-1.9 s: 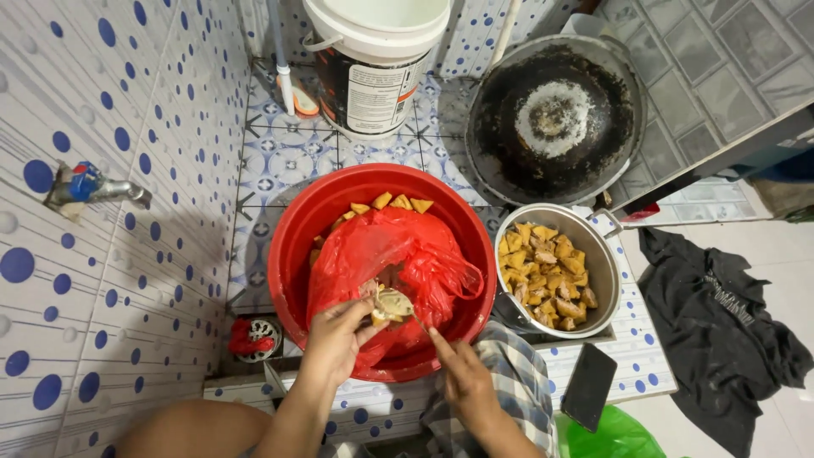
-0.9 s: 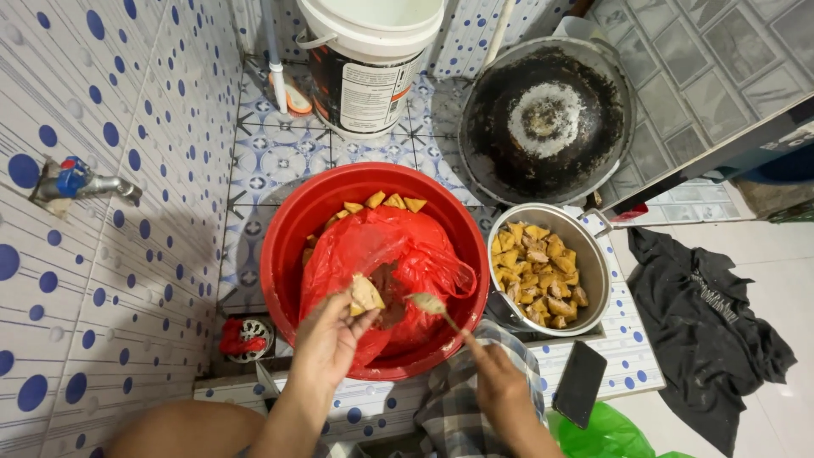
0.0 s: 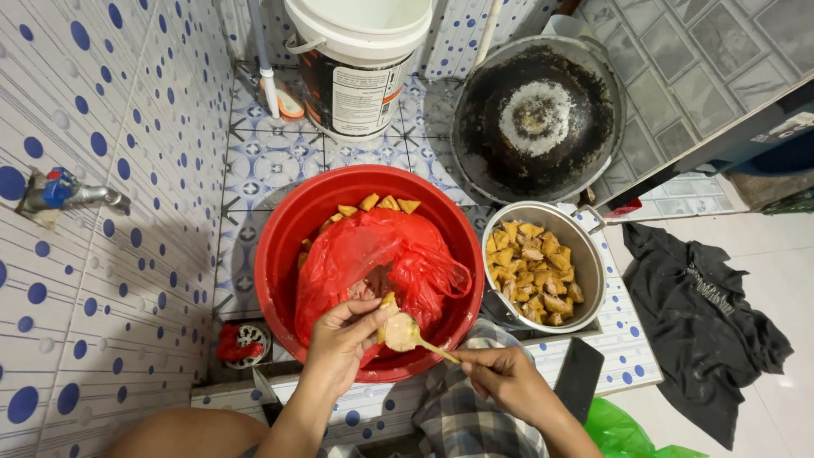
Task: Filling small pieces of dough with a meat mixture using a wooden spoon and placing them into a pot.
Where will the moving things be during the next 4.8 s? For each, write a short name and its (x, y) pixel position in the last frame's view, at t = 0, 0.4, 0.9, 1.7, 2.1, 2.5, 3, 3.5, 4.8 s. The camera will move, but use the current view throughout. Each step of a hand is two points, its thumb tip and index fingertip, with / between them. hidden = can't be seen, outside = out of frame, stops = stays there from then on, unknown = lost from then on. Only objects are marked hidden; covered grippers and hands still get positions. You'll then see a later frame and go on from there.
long-handled golden spoon: (429, 346) (437, 330) (447, 296) (444, 304) (571, 277) (583, 274) (506, 296) (507, 297) (465, 284)
golden triangular dough piece: (388, 316) (391, 321) (410, 343) (445, 345) (565, 301) stops
left hand: (379, 316)/(378, 304) (379, 315)/(384, 297) (400, 336)/(408, 325) (410, 326)/(434, 348) (398, 329)/(407, 333) (399, 325)/(406, 328) (312, 251)/(312, 239) (316, 250)/(315, 248) (414, 323)/(405, 312)
right hand: (466, 364)/(446, 357) (477, 352)/(459, 342) (470, 332)/(459, 324) (451, 356)/(450, 335) (557, 301)/(569, 289) (562, 300)/(575, 290) (482, 331)/(495, 326) (486, 330)/(497, 324) (433, 328)/(460, 327)

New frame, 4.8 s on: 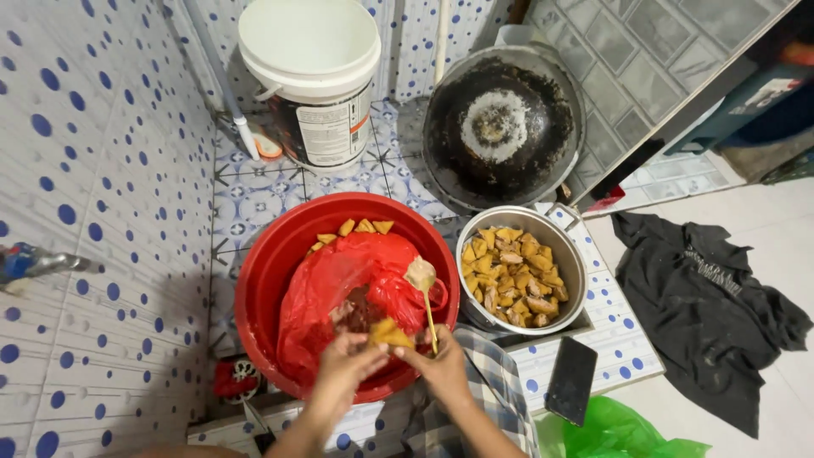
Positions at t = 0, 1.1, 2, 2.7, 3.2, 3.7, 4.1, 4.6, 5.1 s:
long-handled golden spoon: (427, 303) (440, 310) (427, 315) (422, 322) (423, 325) (420, 330) (426, 334) (420, 378) (423, 381)
golden triangular dough piece: (389, 335) (421, 354) (403, 365) (413, 372) (408, 383) (406, 390) (396, 372) stops
left hand: (379, 349)/(373, 339) (415, 373)/(412, 334) (396, 381)/(394, 356) (405, 386)/(401, 361) (400, 383)/(408, 361) (394, 387)/(410, 371) (388, 372)/(399, 366) (380, 370)/(392, 374) (372, 368)/(388, 365)
right hand: (399, 351)/(426, 346) (424, 366)/(440, 352) (412, 373)/(425, 361) (424, 388)/(428, 367) (422, 391)/(428, 368) (421, 394)/(419, 368) (445, 364)/(440, 384) (454, 415)/(436, 383) (459, 417)/(442, 390)

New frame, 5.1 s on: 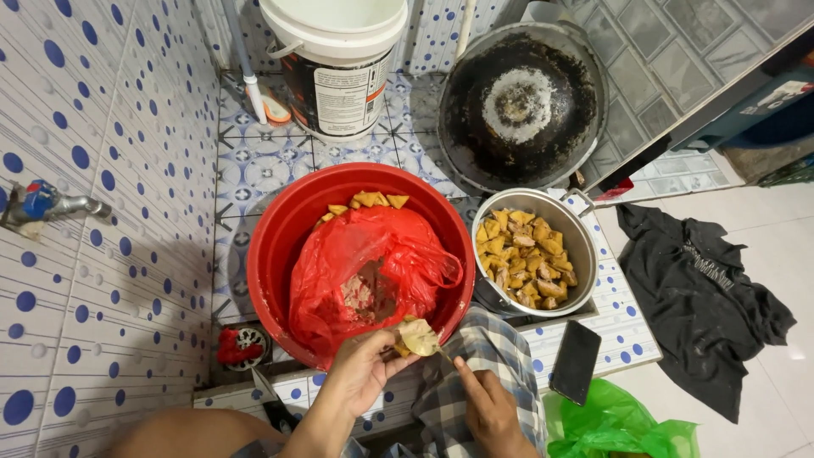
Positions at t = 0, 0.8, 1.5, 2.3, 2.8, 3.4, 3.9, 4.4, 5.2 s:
long-handled golden spoon: (439, 350) (446, 360) (466, 346) (456, 353) (452, 300) (365, 285) (360, 290) (384, 289) (391, 313)
golden triangular dough piece: (410, 338) (407, 338) (406, 321) (415, 344) (374, 316) (317, 303) (317, 300) (314, 293) (363, 311)
left hand: (392, 334)/(406, 333) (388, 336)/(406, 334) (397, 331)/(396, 299) (411, 348)/(417, 324) (365, 317)/(370, 299) (301, 300)/(314, 292) (299, 299)/(314, 292) (297, 294)/(313, 288) (344, 305)/(355, 302)
right hand: (472, 386)/(459, 360) (476, 396)/(462, 369) (506, 382)/(488, 364) (502, 380)/(482, 368) (487, 338)/(473, 314) (369, 307)/(374, 301) (362, 307)/(366, 308) (410, 303)/(395, 292) (426, 355)/(407, 328)

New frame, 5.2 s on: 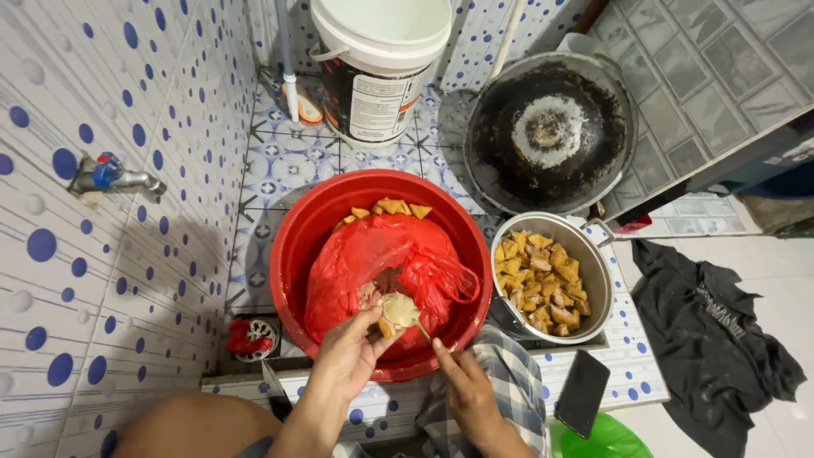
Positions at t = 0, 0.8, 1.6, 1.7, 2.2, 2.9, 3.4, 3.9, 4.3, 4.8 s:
long-handled golden spoon: (417, 324) (453, 342) (473, 323) (469, 317) (450, 323) (560, 305) (488, 308) (496, 300) stops
golden triangular dough piece: (390, 319) (395, 313) (428, 359) (435, 364) (449, 368) (547, 316) (540, 308) stops
left hand: (373, 311)/(383, 310) (381, 313)/(387, 294) (419, 350)/(432, 340) (425, 353)/(438, 348) (417, 342)/(443, 365) (399, 332)/(413, 340) (385, 315)/(387, 313) (387, 245)/(390, 245) (353, 218)/(351, 213) (347, 214)/(344, 215)
right hand: (448, 370)/(434, 342) (489, 372)/(472, 356) (480, 380)/(478, 343) (467, 396)/(472, 335) (462, 384)/(462, 357) (546, 320)/(561, 308) (467, 347)/(482, 346) (472, 334)/(486, 335) stops

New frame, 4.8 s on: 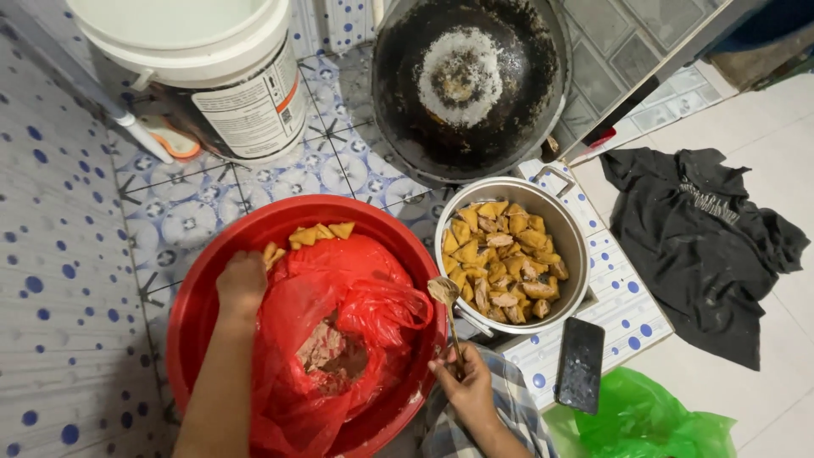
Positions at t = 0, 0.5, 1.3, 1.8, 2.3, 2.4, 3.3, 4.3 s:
long-handled golden spoon: (450, 319) (442, 322) (419, 377) (415, 378) (417, 370) (421, 368) (418, 373) (328, 343)
golden triangular dough piece: (268, 256) (344, 368) (399, 448) (405, 445) (405, 451) (402, 450) (398, 457) (278, 414)
left hand: (256, 265)/(256, 265) (336, 375)/(342, 352) outside/(402, 449) outside/(401, 438) outside/(407, 437) (393, 450)/(403, 434) outside/(398, 438) (263, 425)/(268, 407)
right hand: (434, 368)/(449, 363) (423, 380)/(447, 381) outside/(429, 443) outside/(432, 443) (421, 450)/(432, 435) (420, 448)/(435, 434) (411, 443)/(430, 439) (337, 357)/(345, 353)

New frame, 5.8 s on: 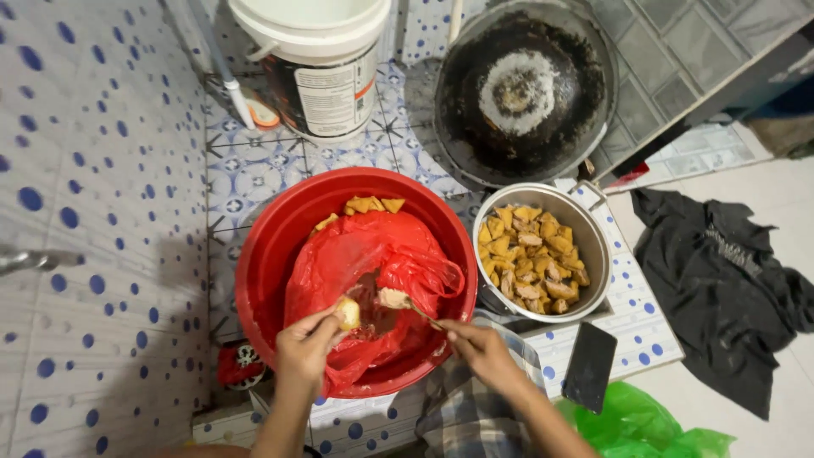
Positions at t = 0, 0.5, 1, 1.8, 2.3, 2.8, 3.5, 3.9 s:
long-handled golden spoon: (415, 309) (399, 327) (399, 335) (428, 340) (432, 368) (439, 347) (422, 324) (426, 332)
golden triangular dough piece: (347, 313) (368, 326) (368, 331) (365, 317) (375, 318) (400, 349) (424, 373) (433, 375)
left hand: (336, 319)/(336, 310) (349, 323)/(359, 324) (346, 327)/(358, 324) (354, 322)/(353, 305) (358, 327)/(360, 309) (387, 351)/(390, 336) (405, 366)/(423, 362) (409, 357)/(442, 366)
right hand: (450, 336)/(439, 323) (438, 375)/(419, 339) (438, 380)/(420, 349) (468, 366)/(449, 357) (473, 384)/(457, 382) (479, 374)/(460, 361) (435, 386)/(427, 351) (444, 389)/(436, 363)

